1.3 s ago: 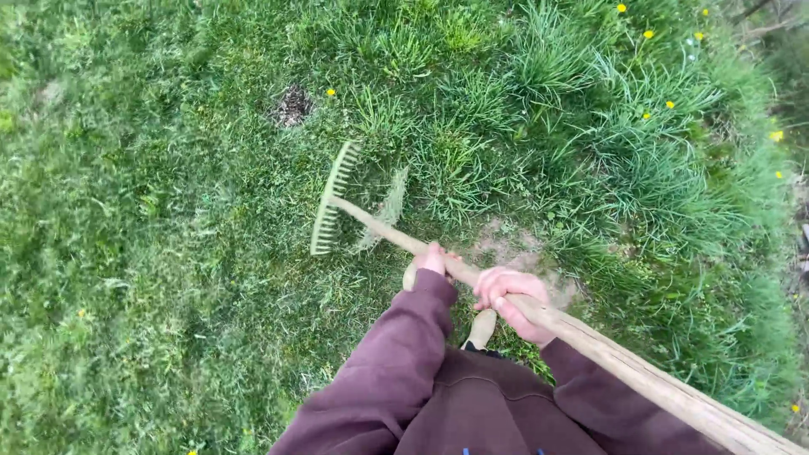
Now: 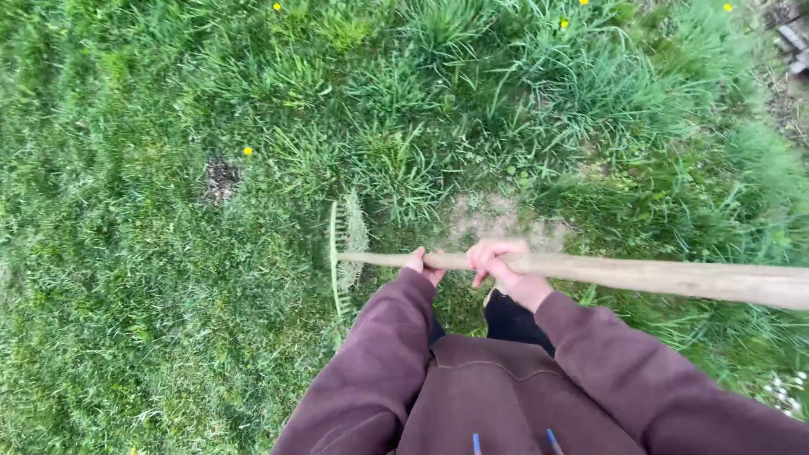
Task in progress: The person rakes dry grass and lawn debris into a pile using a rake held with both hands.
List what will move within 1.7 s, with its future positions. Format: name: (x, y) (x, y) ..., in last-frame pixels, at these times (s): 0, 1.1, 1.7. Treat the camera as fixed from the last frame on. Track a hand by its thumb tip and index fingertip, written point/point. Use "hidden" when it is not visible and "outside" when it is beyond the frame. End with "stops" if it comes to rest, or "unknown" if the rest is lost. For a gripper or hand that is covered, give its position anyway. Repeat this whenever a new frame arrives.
wooden-handled rake with pale green head: (487, 263) (755, 239) (703, 260)
clump of dry grass clippings: (354, 240) (666, 84) (665, 94)
left hand: (423, 247)/(430, 254) (695, 187)/(692, 198) (654, 191)/(652, 202)
right hand: (478, 254)/(484, 277) outside (799, 276)/(753, 285)

